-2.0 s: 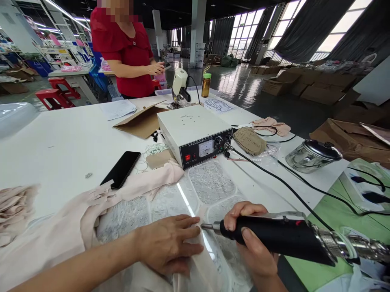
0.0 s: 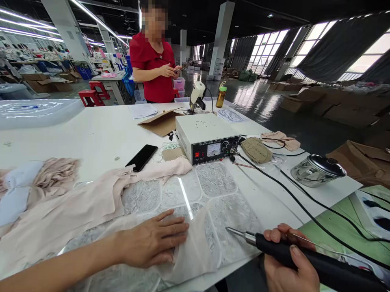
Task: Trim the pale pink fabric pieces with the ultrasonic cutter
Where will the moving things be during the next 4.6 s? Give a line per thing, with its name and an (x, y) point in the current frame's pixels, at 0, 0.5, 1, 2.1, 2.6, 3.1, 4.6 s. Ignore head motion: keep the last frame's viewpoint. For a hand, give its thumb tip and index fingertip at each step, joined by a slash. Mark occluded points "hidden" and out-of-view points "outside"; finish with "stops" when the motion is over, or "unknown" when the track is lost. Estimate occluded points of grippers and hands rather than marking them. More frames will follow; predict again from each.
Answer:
black handheld ultrasonic cutter: (314, 264) (293, 257) (275, 270) stops
pale pink fabric piece: (180, 247) (177, 249) (181, 246) (142, 246) (140, 236) (86, 211) (86, 211)
pale pink fabric piece: (165, 169) (165, 169) (165, 169) (165, 169) (165, 169) (165, 169) (166, 229)
left hand: (173, 262)/(190, 240) (170, 266)/(170, 260) (170, 243)/(167, 252) outside (72, 267)/(73, 271) unknown
right hand: (292, 245)/(293, 237) (290, 242)/(287, 228) unknown

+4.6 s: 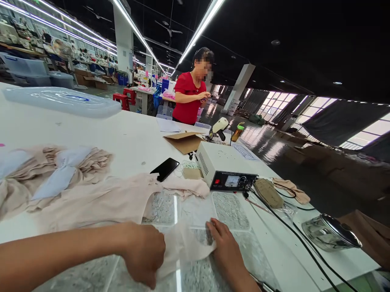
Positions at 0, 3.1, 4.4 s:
black handheld ultrasonic cutter: (267, 286) outside outside
pale pink fabric piece: (180, 247) (181, 258) (179, 260)
left hand: (156, 267)/(152, 268) (201, 277)/(218, 272) (204, 271)/(212, 266)
right hand: (220, 238)/(206, 222) outside/(303, 283) (286, 272)/(280, 263)

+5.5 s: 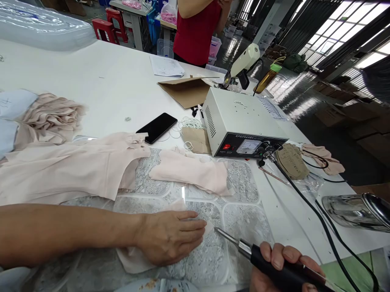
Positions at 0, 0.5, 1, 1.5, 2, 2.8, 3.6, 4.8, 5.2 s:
black handheld ultrasonic cutter: hidden (288, 273) (288, 272) (289, 269) (303, 281) outside (311, 290) outside (318, 291)

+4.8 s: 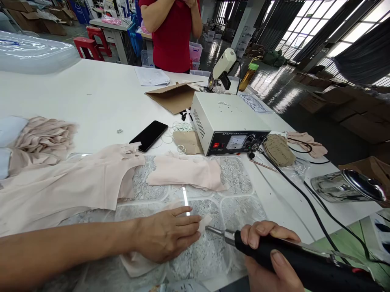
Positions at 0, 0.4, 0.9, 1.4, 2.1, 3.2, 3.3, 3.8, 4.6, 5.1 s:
black handheld ultrasonic cutter: (297, 260) (300, 258) (294, 263) (303, 268) (343, 281) (362, 277) (361, 275) (355, 267) (360, 276) (354, 272)
pale pink fabric piece: (163, 239) (163, 239) (163, 238) (162, 239) (177, 229) (187, 232) (188, 231) (185, 226) stops
left hand: (189, 245)/(202, 237) (190, 246)/(203, 237) (189, 247)/(203, 238) (190, 247)/(204, 239) (190, 244)/(201, 236) (214, 226)/(212, 225) (217, 228)/(215, 224) (207, 227)/(217, 227) (208, 229)/(218, 226) (210, 229)/(221, 226)
right hand: (275, 245)/(276, 238) (273, 241)/(276, 234) (272, 247)/(270, 242) (280, 250)/(278, 246) (302, 247)/(302, 242) (312, 240)/(314, 234) (312, 240)/(313, 233) (312, 235)/(312, 228) (312, 242)/(312, 233) (308, 238)/(311, 232)

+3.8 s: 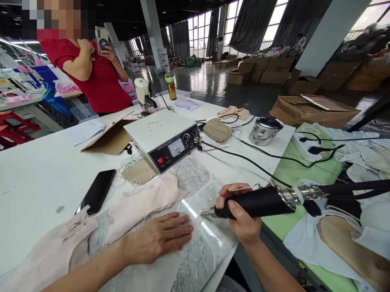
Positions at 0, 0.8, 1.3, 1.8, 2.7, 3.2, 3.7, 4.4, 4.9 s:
black handheld ultrasonic cutter: (257, 203) (259, 208) (258, 207) (257, 206) (257, 202) (256, 201) (256, 209) (243, 222) (243, 225)
pale pink fabric piece: (157, 264) (156, 263) (157, 265) (159, 262) (158, 263) (156, 259) (153, 281) (153, 283) (150, 283)
left hand: (180, 247)/(192, 238) (181, 248)/(191, 237) (182, 248)/(194, 234) (182, 247)/(193, 235) (181, 249)/(196, 232) (182, 249)/(196, 232) (180, 253)/(195, 242) (180, 254)/(191, 252) (182, 253)/(186, 253)
right hand: (231, 198)/(230, 192) (232, 204)/(230, 196) (232, 202)/(232, 195) (231, 200)/(231, 194) (231, 198)/(232, 192) (231, 198)/(232, 191) (235, 205)/(232, 195) (228, 220)/(223, 209) (226, 222)/(224, 212)

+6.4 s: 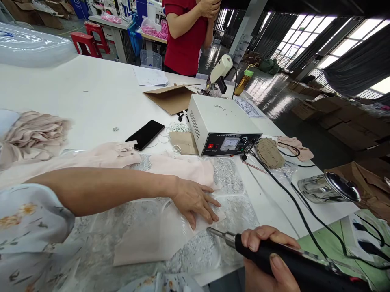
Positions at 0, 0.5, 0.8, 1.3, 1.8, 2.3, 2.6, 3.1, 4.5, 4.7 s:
black handheld ultrasonic cutter: (294, 265) (292, 266) (292, 266) (289, 268) (283, 264) (282, 265) (286, 267) (327, 281) (310, 268) (303, 259)
pale pink fabric piece: (165, 232) (164, 233) (164, 233) (165, 232) (164, 232) (164, 233) (164, 233) (163, 239) (195, 246) (193, 242)
left hand: (197, 230)/(205, 234) (195, 230)/(207, 235) (195, 229)/(208, 234) (194, 229)/(206, 236) (194, 229)/(206, 234) (194, 229)/(205, 235) (198, 230)/(206, 236) (195, 238)/(200, 229) (188, 243)/(204, 234) (186, 236)/(194, 237)
right hand: (273, 250)/(274, 243) (269, 248)/(271, 241) (268, 246)/(270, 242) (267, 252)/(268, 248) (262, 250)/(262, 245) (261, 253)/(258, 247) (266, 254)/(265, 248) (285, 247)/(289, 239) (282, 248)/(281, 235) (278, 242)/(277, 230)

